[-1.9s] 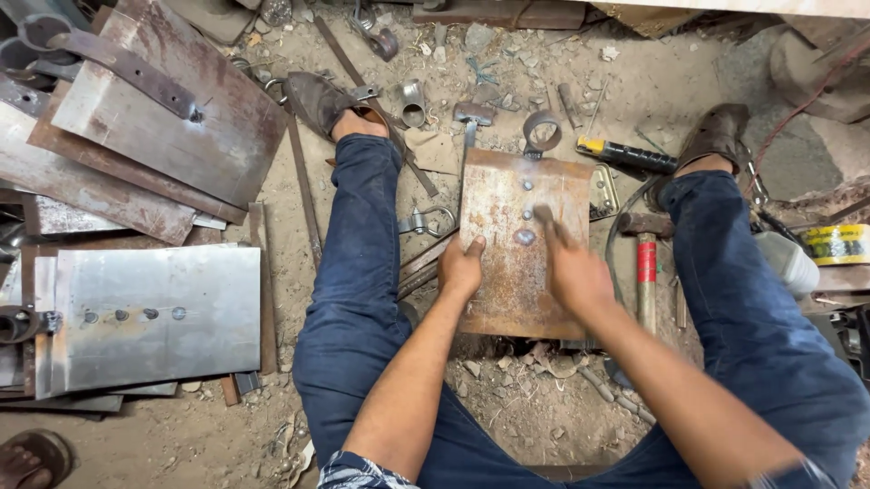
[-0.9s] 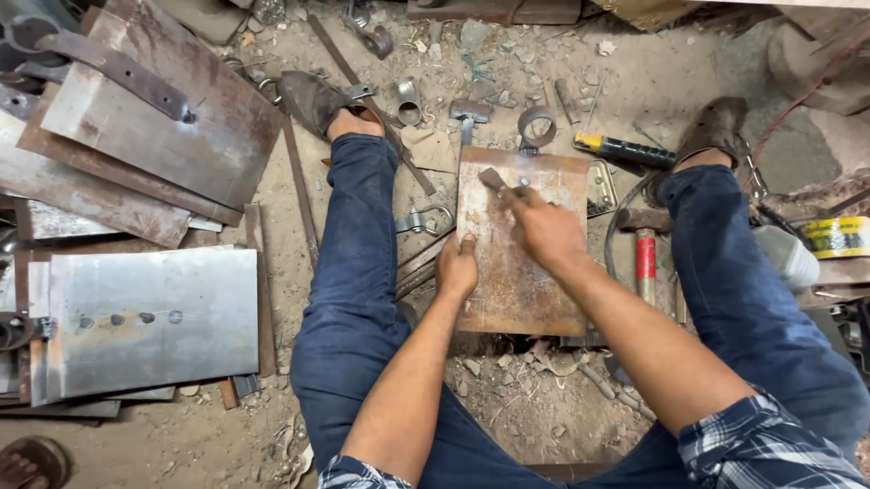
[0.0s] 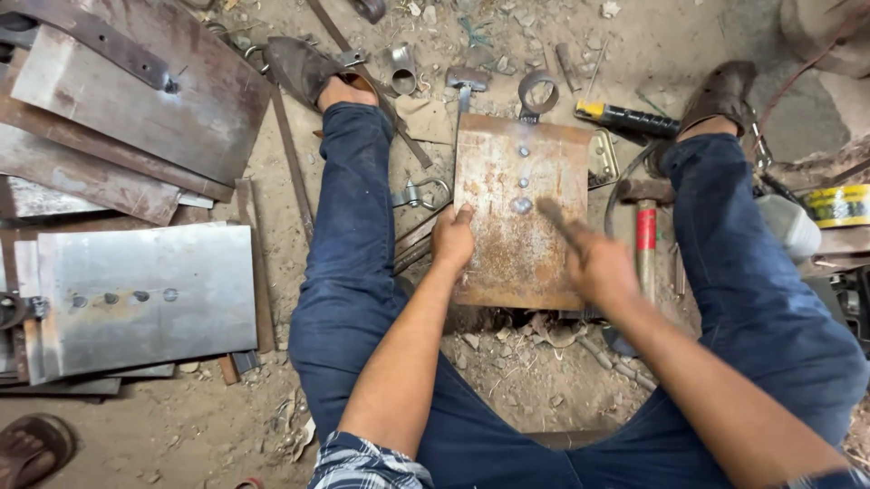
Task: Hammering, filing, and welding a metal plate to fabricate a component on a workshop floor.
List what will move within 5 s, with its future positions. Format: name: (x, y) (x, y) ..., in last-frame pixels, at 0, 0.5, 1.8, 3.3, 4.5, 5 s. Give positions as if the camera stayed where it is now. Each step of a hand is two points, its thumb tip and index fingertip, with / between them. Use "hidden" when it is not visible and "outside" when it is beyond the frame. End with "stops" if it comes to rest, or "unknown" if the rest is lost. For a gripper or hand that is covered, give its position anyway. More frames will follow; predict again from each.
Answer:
rusty hoe blade with ring socket: (521, 213) (522, 208) (519, 213) (460, 184) (476, 172) (490, 170)
flat metal file: (563, 228) (550, 237) (573, 203) (613, 231) (597, 217) (536, 241)
left hand: (468, 206)/(469, 211) (465, 205)/(469, 211) (461, 196)/(467, 206) (500, 221)/(522, 239) (525, 216)/(559, 234) (495, 187)/(536, 233)
right hand: (574, 248)/(557, 217) (553, 260)/(553, 242) (573, 220)/(567, 190) (614, 243)/(621, 228) (605, 230)/(617, 201) (545, 252)/(538, 218)

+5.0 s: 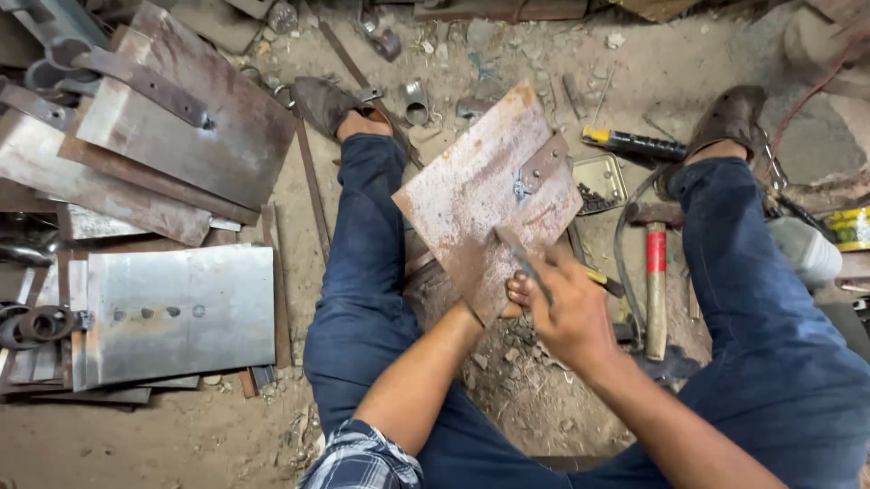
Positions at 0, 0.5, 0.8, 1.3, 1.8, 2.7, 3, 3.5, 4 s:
flat metal file: (526, 265) (512, 265) (552, 248) (490, 283) (517, 251) (529, 236) (545, 233) (549, 191) (549, 168)
left hand: (495, 215)/(532, 259) (515, 233)/(529, 252) (513, 231)/(533, 254) (503, 231)/(528, 254) (506, 221)/(542, 247) (502, 236)/(535, 265) (502, 228)/(535, 259) (513, 236)/(553, 256) (517, 235)/(539, 253)
right hand: (534, 275)/(527, 243) (519, 287)/(505, 267) (531, 276)/(535, 249) (500, 323)/(494, 305) (520, 257)/(524, 227) (530, 284)/(520, 277) (537, 269)/(535, 253) (544, 198)/(565, 180) (540, 167)/(567, 148)

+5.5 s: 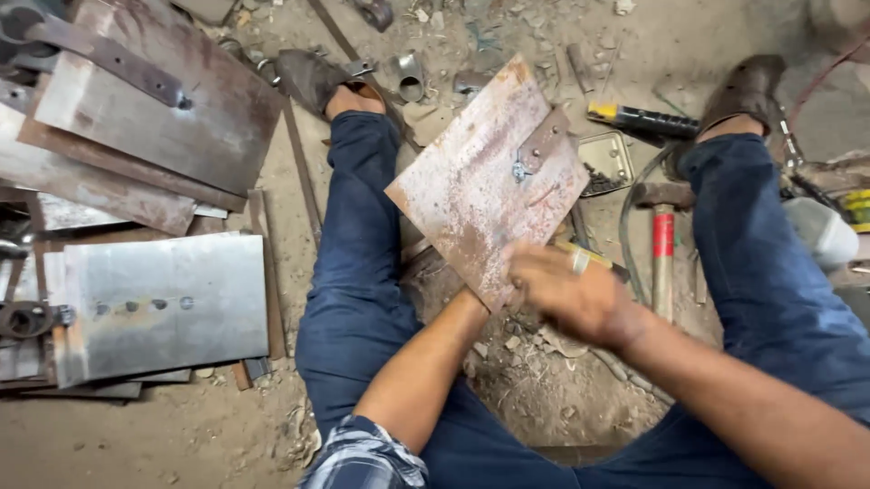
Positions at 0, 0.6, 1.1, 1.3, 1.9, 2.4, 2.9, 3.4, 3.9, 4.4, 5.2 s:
rusty hoe blade with ring socket: (489, 183) (485, 177) (483, 175) (487, 177) (487, 183) (516, 161) (534, 198) (534, 209) (526, 193) (224, 288) (148, 366)
flat metal file: (519, 269) (499, 239) (519, 239) (567, 236) (583, 222) (636, 260) (629, 250) (617, 263) (625, 262) (605, 230) (617, 247)
left hand: (505, 211)/(529, 230) (497, 207)/(532, 233) (489, 208)/(538, 234) (489, 208)/(540, 233) (493, 205)/(544, 235) (523, 212)/(555, 223) (492, 213)/(473, 203) (487, 208)/(467, 196) (475, 202)/(476, 193) (169, 368)/(155, 351) (162, 394)/(146, 404)
right hand: (528, 291)/(521, 283) (523, 288)/(530, 284) (537, 260)/(533, 258) (548, 256)/(558, 243) (588, 226)/(578, 203) (673, 208)/(626, 179) (598, 251)/(595, 220) (588, 258)/(594, 243) (603, 240)/(603, 221) (587, 238)/(598, 216) (599, 252)/(610, 238)

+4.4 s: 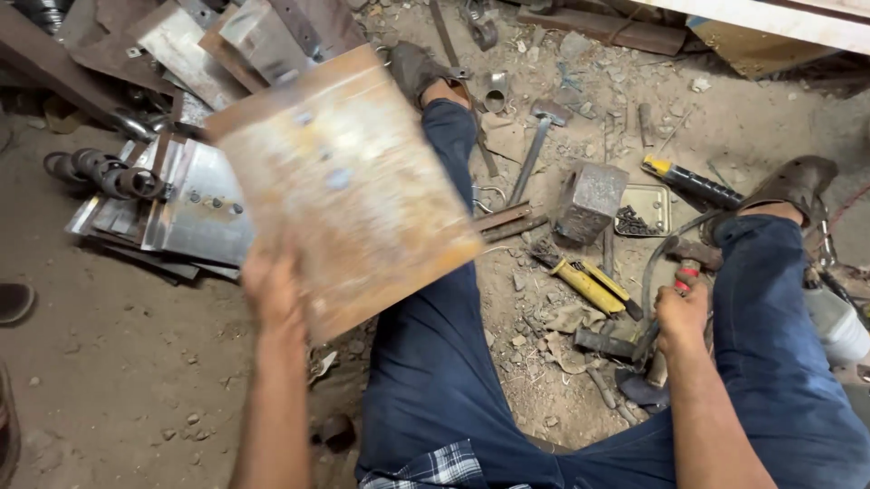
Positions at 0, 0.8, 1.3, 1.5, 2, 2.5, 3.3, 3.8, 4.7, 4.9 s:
rusty hoe blade with ring socket: (347, 190) (231, 241) (247, 215) (245, 204) (285, 209) stops
grey steel hoe blade with ring socket: (292, 30) (292, 30) (292, 30) (292, 30) (292, 30) (315, 1) (362, 28) (543, 97) (679, 238) (677, 265)
flat metal file: (682, 288) (685, 309) (679, 311) (680, 310) (679, 301) (591, 381) (558, 343) (610, 349) stops
left hand: (293, 231)/(280, 216) (234, 268)/(217, 271) (243, 247)/(235, 254) (243, 238)/(233, 257) (250, 133)/(218, 111) (284, 20)/outside (345, 39)/(336, 21) (461, 111)/(456, 112) (636, 214)/(683, 106) (636, 244)/(612, 212)
right hand: (661, 289)/(679, 273) (665, 308)/(682, 299) (656, 311)/(677, 294) (660, 307)/(678, 293) (661, 303)/(677, 285) (572, 356)/(566, 349) (558, 318)/(559, 302) (626, 241)/(601, 192) (787, 263)/(789, 269) (774, 230)/(759, 226)

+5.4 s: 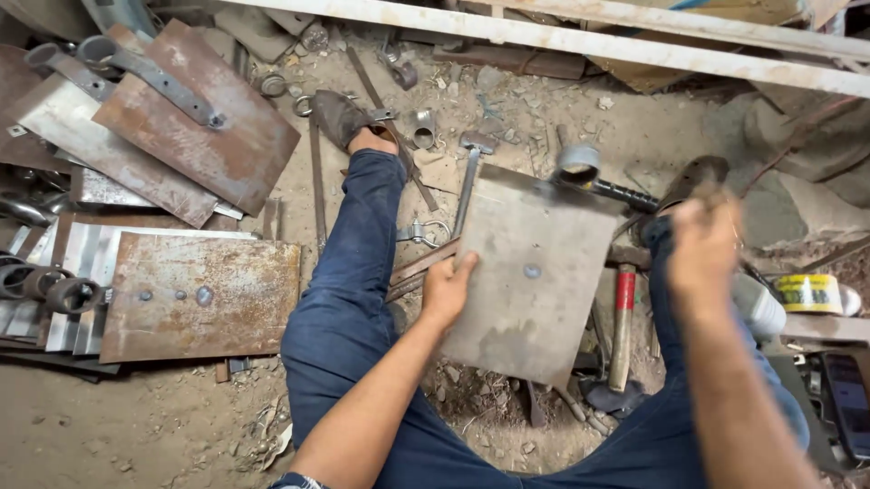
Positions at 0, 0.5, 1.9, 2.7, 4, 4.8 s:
flat metal file: (531, 402) (531, 402) (528, 382) (533, 403) (586, 194) (618, 184)
left hand: (476, 257)/(478, 273) (484, 258)/(487, 263) (484, 261)/(481, 264) (483, 260)/(480, 263) (492, 266)/(481, 263) (490, 266)/(481, 264)
right hand: (690, 204)/(713, 187) (566, 291)/(568, 292) (521, 403)/(534, 379) (524, 403)/(514, 354) (599, 207)/(643, 215) (630, 202)/(678, 198)

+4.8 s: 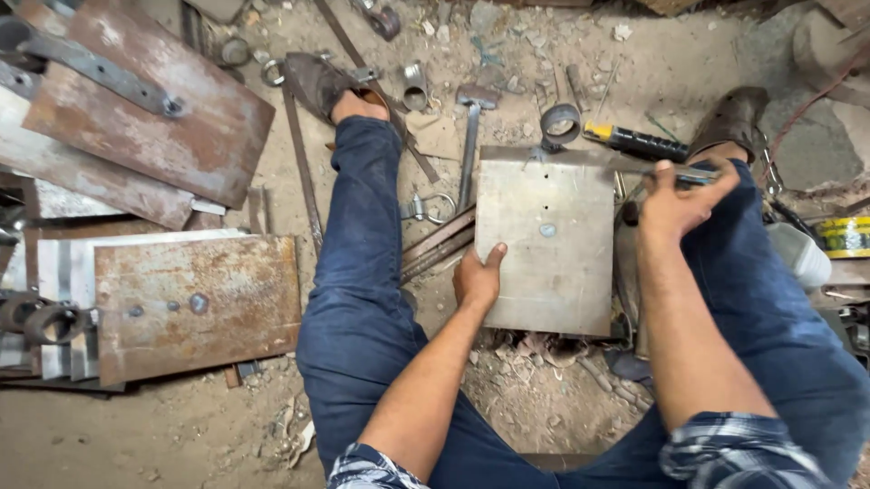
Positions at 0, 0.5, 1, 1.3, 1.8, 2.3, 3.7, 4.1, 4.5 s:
flat metal file: (666, 173) (595, 181) (582, 184) (600, 170) (599, 178) (583, 178) (579, 160) (544, 161) (542, 174)
right hand: (652, 164)/(707, 154) (602, 176)/(646, 157) (600, 168)/(645, 146) (587, 165)/(628, 144) (591, 170)/(632, 148) (580, 174)/(622, 149) (575, 171)/(589, 128) (544, 168)/(535, 128) (540, 186)/(515, 156)

